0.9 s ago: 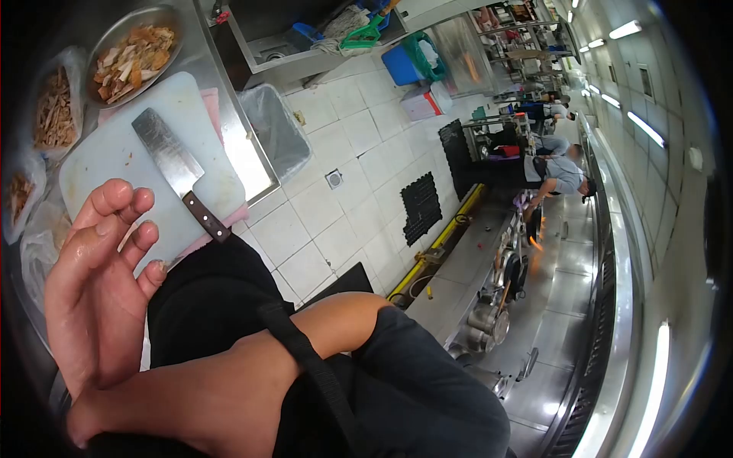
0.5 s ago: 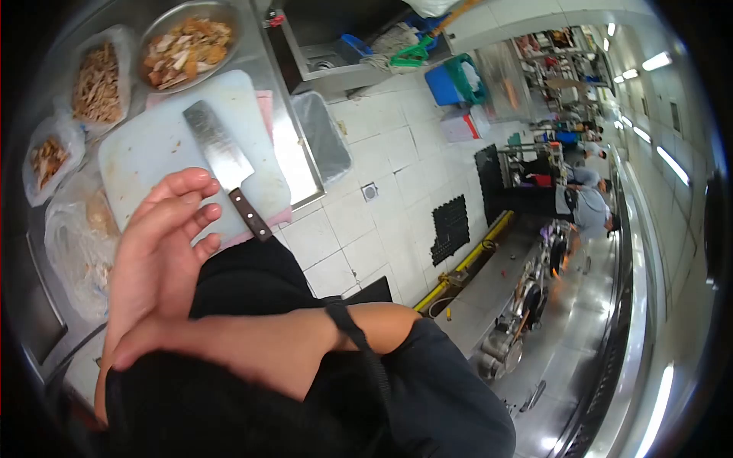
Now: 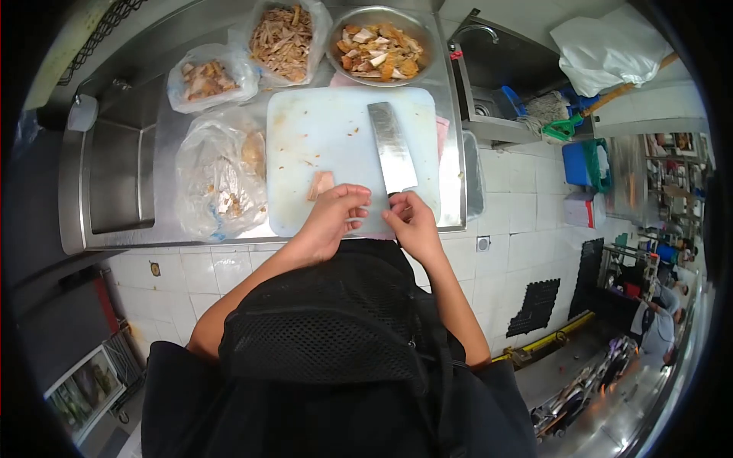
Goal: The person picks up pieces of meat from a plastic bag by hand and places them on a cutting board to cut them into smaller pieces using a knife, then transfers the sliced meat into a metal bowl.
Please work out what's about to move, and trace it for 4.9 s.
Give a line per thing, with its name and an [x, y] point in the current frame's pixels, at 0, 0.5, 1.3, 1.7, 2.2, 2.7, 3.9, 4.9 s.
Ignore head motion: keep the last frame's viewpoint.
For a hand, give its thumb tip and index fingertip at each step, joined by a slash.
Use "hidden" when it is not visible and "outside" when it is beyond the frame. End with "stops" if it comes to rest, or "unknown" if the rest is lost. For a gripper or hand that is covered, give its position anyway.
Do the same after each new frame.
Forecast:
cleaver with dark wooden handle: [392, 155] [407, 164] [374, 210] [365, 193] [355, 186] [351, 187] [341, 210] [337, 194]
small pinkish piece of meat: [321, 184] [324, 187] [316, 191] [316, 189] [316, 188] [351, 187] [326, 198] [327, 200]
left hand: [364, 197]/[366, 192] [327, 190]/[324, 178] [351, 195]/[358, 185] [353, 194]/[356, 185] [349, 194]/[352, 189] [341, 193]/[346, 188] [320, 198]/[324, 191] [321, 196]/[321, 188]
right hand: [383, 220]/[390, 199] [409, 215]/[417, 190] [396, 258]/[405, 245] [382, 237]/[392, 231] [378, 230]/[388, 223] [375, 229]/[386, 221] [379, 258]/[387, 247] [359, 229]/[372, 224]

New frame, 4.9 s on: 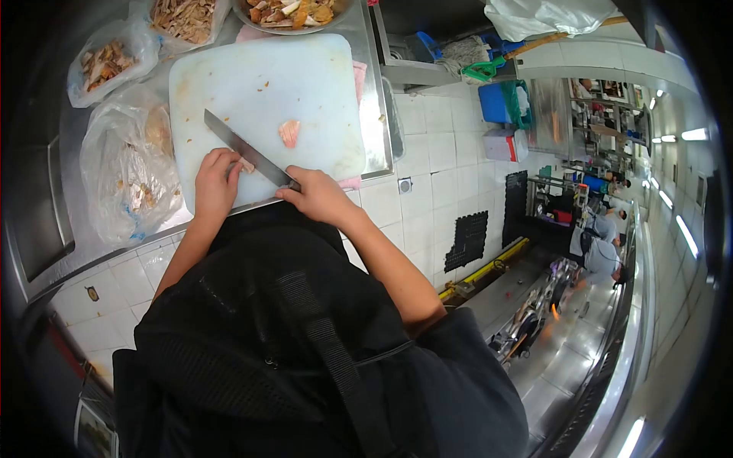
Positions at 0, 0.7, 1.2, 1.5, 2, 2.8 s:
cleaver with dark wooden handle: [254, 156] [295, 175] [258, 135] [210, 60] [288, 105] [259, 122]
small pinkish piece of meat: [244, 165] [261, 141] [224, 100] [188, 7] hidden hidden
left hand: [236, 163]/[235, 153] [255, 161]/[262, 127] [223, 114]/[222, 82] [186, 13]/outside [110, 92]/[114, 73] [249, 161]/[252, 145]
right hand: [283, 190]/[296, 182] [312, 202]/[312, 202] [285, 161]/[293, 164] [236, 101]/[249, 100] [306, 159]/[318, 135] [461, 451]/[457, 440]

